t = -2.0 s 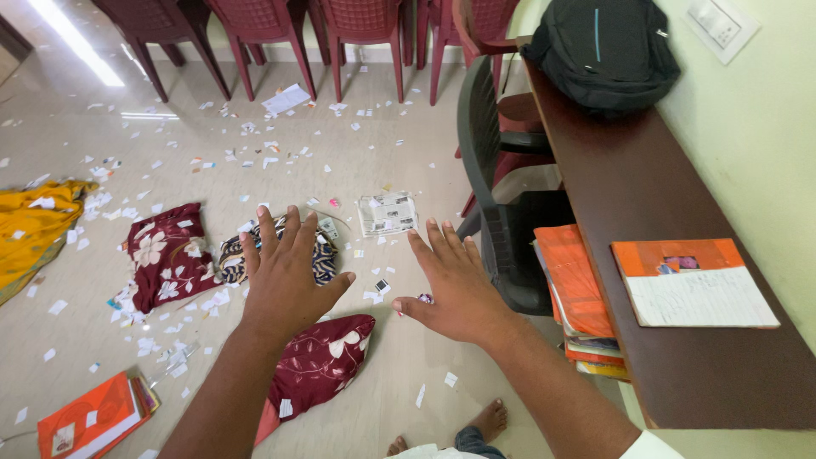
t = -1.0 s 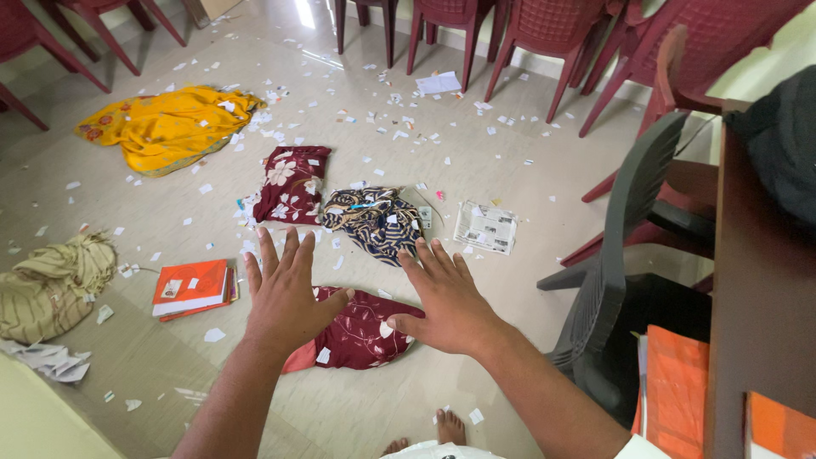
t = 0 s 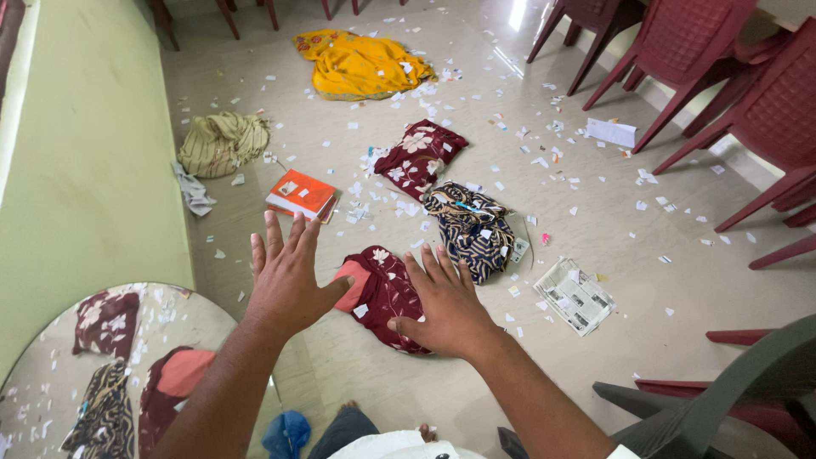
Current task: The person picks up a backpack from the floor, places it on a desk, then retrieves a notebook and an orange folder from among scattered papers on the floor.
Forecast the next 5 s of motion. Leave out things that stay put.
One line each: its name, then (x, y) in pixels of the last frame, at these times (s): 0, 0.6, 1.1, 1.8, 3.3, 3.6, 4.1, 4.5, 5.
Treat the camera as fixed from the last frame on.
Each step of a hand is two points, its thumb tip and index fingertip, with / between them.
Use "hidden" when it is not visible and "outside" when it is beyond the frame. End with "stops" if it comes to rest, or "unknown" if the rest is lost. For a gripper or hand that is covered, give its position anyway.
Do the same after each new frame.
left hand: (348, 283)/(310, 215) (284, 265)/(240, 209) (227, 227)/(184, 178) (148, 196)/(105, 149) (151, 92)/(113, 53) (145, 80)/(113, 45) (136, 63)/(110, 28) (132, 59)/(110, 26) (141, 49)/(121, 17)
right hand: (394, 326)/(411, 254) (324, 305)/(336, 238) (261, 258)/(273, 197) (177, 216)/(198, 163) (179, 73)/(198, 59) (169, 54)/(183, 55) (163, 31)/(170, 46) (156, 37)/(169, 22) (159, 31)/(178, 14)

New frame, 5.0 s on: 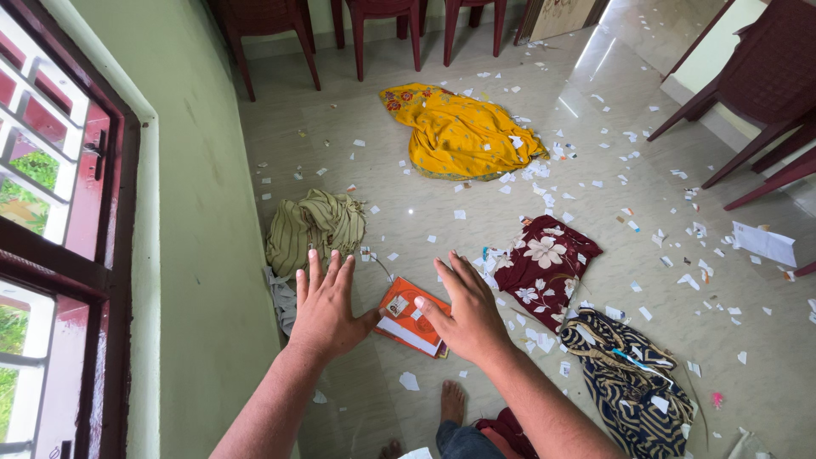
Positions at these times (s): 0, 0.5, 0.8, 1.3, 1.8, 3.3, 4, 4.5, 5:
left hand: (379, 315)/(346, 253) (405, 271)/(368, 223) (415, 244)/(376, 200) (434, 224)/(393, 184) (432, 226)/(391, 186) (429, 263)/(394, 232) (429, 288)/(400, 259) (452, 277)/(426, 248) (455, 284)/(434, 253)
right hand: (420, 301)/(440, 260) (454, 247)/(464, 202) (513, 225)/(479, 186) (509, 129)/(502, 99) (501, 110)/(498, 85) (469, 280)/(458, 239) (452, 292)/(445, 259) (430, 291)/(428, 271) (428, 294)/(425, 274)

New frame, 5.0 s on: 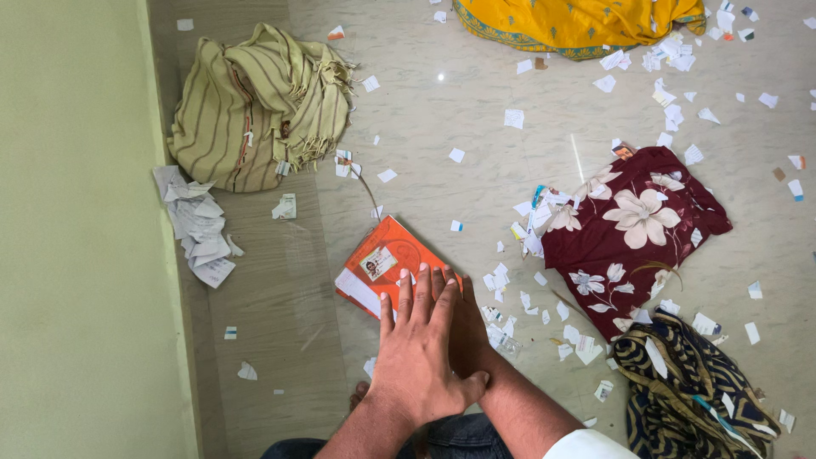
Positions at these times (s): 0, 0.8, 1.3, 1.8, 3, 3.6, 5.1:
orange notebook with photo label: (389, 259) (389, 259) (401, 281) (403, 279) (399, 265) (391, 207) (376, 171)
left hand: (477, 381)/(443, 271) (402, 310)/(372, 278) (387, 277)/(374, 283) (394, 270)/(386, 276) (382, 253)/(359, 262) (367, 223)/(365, 210) (342, 205)/(339, 173)
right hand: (414, 326)/(418, 278) (423, 306)/(430, 272) (407, 279)/(420, 250) (404, 268)/(420, 240) (403, 264)/(419, 238) (407, 225)/(418, 205) (408, 198)/(404, 169)

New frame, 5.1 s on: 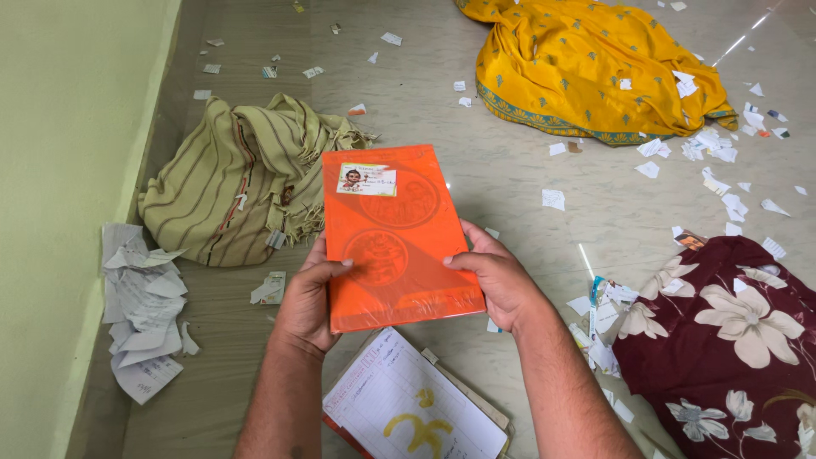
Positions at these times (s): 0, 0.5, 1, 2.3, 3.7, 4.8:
orange notebook with photo label: (396, 237) (401, 235) (413, 211) hidden hidden hidden
left hand: (348, 268)/(349, 224) (357, 278)/(347, 223) (331, 261)/(318, 209) unknown
right hand: (451, 263)/(442, 225) (461, 273)/(455, 213) (515, 261)/(500, 197) unknown

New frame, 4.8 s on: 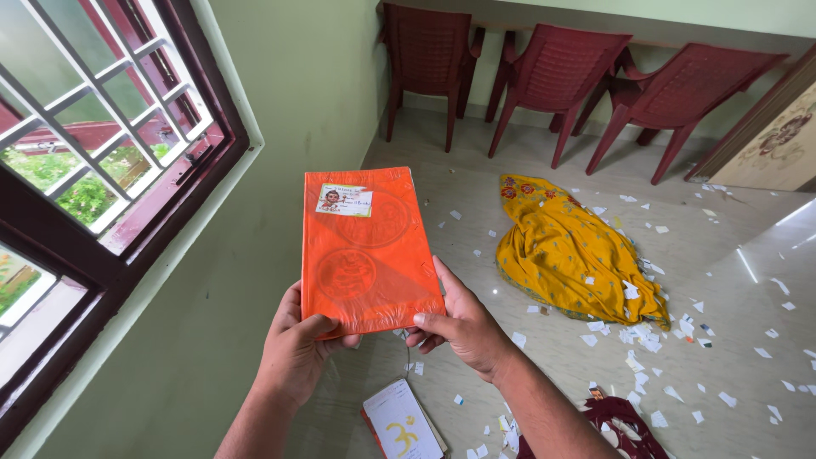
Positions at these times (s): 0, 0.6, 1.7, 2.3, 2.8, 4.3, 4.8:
orange notebook with photo label: (370, 251) (367, 275) (240, 377) outside outside outside outside
left hand: (331, 317)/(324, 278) (344, 350)/(325, 310) outside/(224, 447) outside outside outside outside
right hand: (419, 317)/(428, 255) (434, 331)/(429, 268) (341, 431)/(329, 339) outside/(290, 414) outside/(259, 450) outside outside

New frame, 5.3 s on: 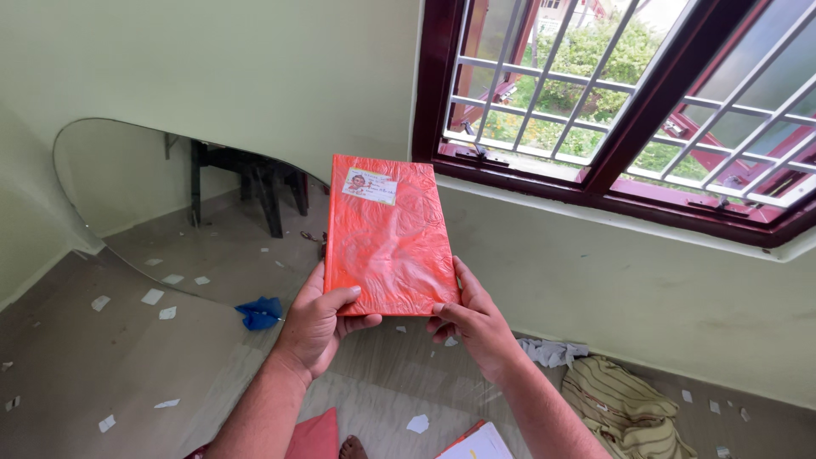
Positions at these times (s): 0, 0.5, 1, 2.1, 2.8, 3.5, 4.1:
orange notebook with photo label: (389, 236) (361, 230) (334, 217) (235, 158) (203, 129) (174, 119) (151, 123)
left hand: (353, 285)/(356, 253) (329, 279)/(331, 248) (298, 267)/(301, 236) (217, 208)/(215, 184) (196, 183)/(185, 160) (178, 158)/(161, 142) (166, 158)/(137, 139)
right hand: (438, 304)/(446, 256) (412, 288)/(426, 243) (385, 264)/(397, 225) (297, 194)/(300, 165) (273, 161)/(270, 134) (239, 133)/(231, 118) (221, 131)/(218, 142)

